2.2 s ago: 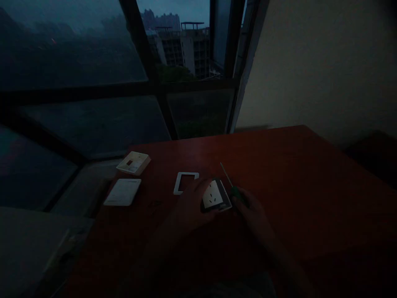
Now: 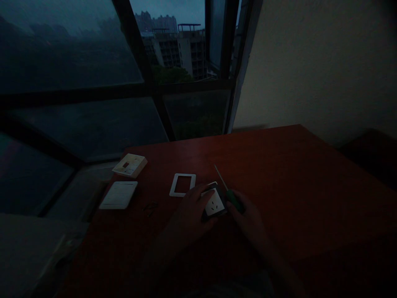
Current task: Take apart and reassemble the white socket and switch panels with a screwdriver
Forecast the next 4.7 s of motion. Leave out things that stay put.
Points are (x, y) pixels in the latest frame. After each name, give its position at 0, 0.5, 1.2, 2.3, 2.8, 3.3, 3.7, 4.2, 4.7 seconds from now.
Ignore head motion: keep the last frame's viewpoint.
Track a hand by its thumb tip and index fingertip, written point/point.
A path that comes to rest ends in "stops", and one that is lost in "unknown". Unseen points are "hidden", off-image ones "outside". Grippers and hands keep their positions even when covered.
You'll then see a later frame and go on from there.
left hand: (212, 219)/(216, 192) (211, 215)/(214, 187) (210, 217)/(212, 190) (210, 221)/(213, 192) (210, 221)/(213, 192) (211, 221)/(213, 193) (212, 221)/(214, 193) (159, 208)/(163, 197) (148, 219)/(153, 218)

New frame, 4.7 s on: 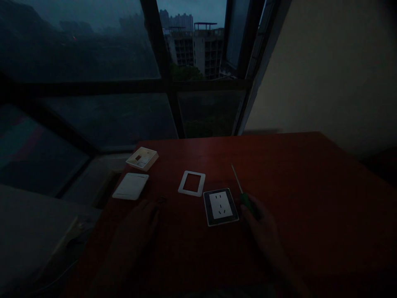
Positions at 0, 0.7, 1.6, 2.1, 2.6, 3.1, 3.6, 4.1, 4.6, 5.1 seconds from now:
green-handled screwdriver: (244, 196) (243, 197) (242, 197) (240, 196) (239, 197) (239, 197) (239, 197) (243, 196) (281, 193) (266, 193)
small dark screw: hidden hidden hidden (213, 194) hidden hidden hidden hidden hidden (233, 203)
left hand: (156, 211)/(160, 211) (148, 214)/(151, 214) (175, 183)/(177, 186) (209, 196)/(213, 194) (228, 201)/(232, 202) (229, 202)/(230, 205) (228, 203)/(230, 205) (218, 212)/(221, 192) (216, 225)/(217, 194) (218, 224)/(217, 195)
right hand: (244, 205)/(243, 196) (243, 206)/(242, 196) (242, 207)/(242, 196) (240, 207)/(240, 196) (239, 207)/(237, 195) (239, 207)/(237, 195) (239, 208)/(237, 195) (243, 207)/(242, 194) (297, 198)/(294, 182) (271, 186)/(273, 180)

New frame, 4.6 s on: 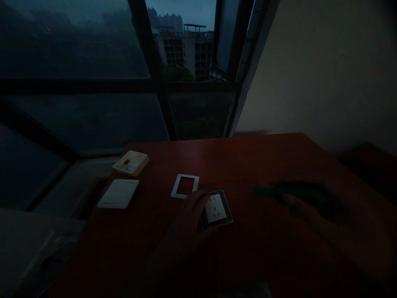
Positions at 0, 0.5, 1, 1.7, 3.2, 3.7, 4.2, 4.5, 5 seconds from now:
green-handled screwdriver: (273, 193) (259, 193) (257, 194) (255, 185) (243, 187) (242, 187) (243, 186) (241, 188) (240, 189)
right hand: (288, 197)/(284, 182) (263, 187)/(265, 181) (261, 188)/(263, 180) (257, 170)/(263, 168) (237, 189)/(247, 181) (242, 187)/(241, 176) (241, 181)/(244, 173) (242, 187)/(239, 176) (234, 188)/(241, 178)

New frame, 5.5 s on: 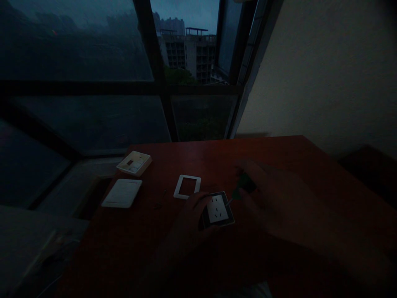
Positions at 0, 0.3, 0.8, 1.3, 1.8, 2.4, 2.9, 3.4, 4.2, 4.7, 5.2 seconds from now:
green-handled screwdriver: (239, 188) (239, 185) (234, 175) (230, 171) (230, 167) stops
white socket panel with dark border: (216, 209) (217, 208) (213, 198) (214, 195) stops
left hand: (214, 227)/(214, 198) (213, 225)/(214, 197) (212, 212)/(211, 188) stops
right hand: (242, 190)/(234, 172) (238, 180)/(236, 169) (236, 172)/(237, 164) (232, 172)/(223, 163) (227, 162)/(225, 150) (232, 168)/(223, 145) (227, 165)/(229, 143) (233, 166)/(236, 147) (236, 169)/(233, 149) (242, 166)/(239, 146) (241, 167)/(237, 149)

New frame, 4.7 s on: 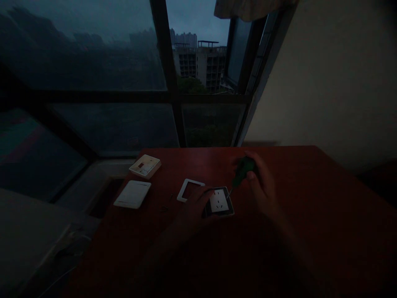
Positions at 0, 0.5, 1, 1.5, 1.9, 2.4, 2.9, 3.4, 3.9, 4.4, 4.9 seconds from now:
green-handled screwdriver: (239, 175) (238, 175) (238, 175) (238, 175) (239, 175) (244, 176) (250, 171) stops
small dark screw: hidden hidden hidden hidden hidden hidden hidden hidden hidden (200, 193) (207, 198)
left hand: (216, 217)/(216, 192) (215, 218)/(216, 192) (215, 218)/(216, 192) (215, 218)/(216, 192) (216, 217)/(216, 192) (211, 219)/(211, 190) (163, 212)/(170, 206) (161, 213)/(166, 213) (171, 197)/(175, 197) (195, 197)/(199, 194) (205, 199)/(209, 198)
right hand: (249, 174)/(246, 154) (248, 175)/(244, 157) (250, 173)/(244, 155) (247, 174)/(243, 157) (239, 175)/(247, 159) (240, 173)/(252, 158) (253, 166)/(270, 153) (252, 163)/(266, 151) (253, 162)/(267, 151) stops

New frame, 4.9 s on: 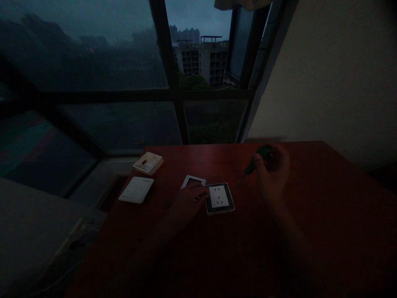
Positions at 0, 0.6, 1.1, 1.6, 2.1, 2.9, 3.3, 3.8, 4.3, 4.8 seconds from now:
green-handled screwdriver: (252, 165) (252, 165) (254, 165) (229, 168) (220, 171) (220, 171) (220, 172) (215, 174) (213, 176) (218, 175)
left hand: (207, 195)/(210, 194) (208, 195)/(212, 195) (208, 198)/(210, 197) (210, 199)/(211, 197) (211, 199)/(213, 198) (211, 199)/(213, 198) (212, 199)/(213, 198) (211, 199)/(213, 198) (208, 199)/(211, 196) (215, 214)/(213, 185)
right hand: (256, 156)/(269, 145) (255, 157)/(268, 145) (258, 156)/(273, 144) (230, 161)/(242, 142) (220, 168)/(228, 150) (220, 167)/(229, 148) (220, 168)/(228, 149) (214, 172)/(210, 153) (216, 177)/(203, 158) (217, 170)/(215, 155)

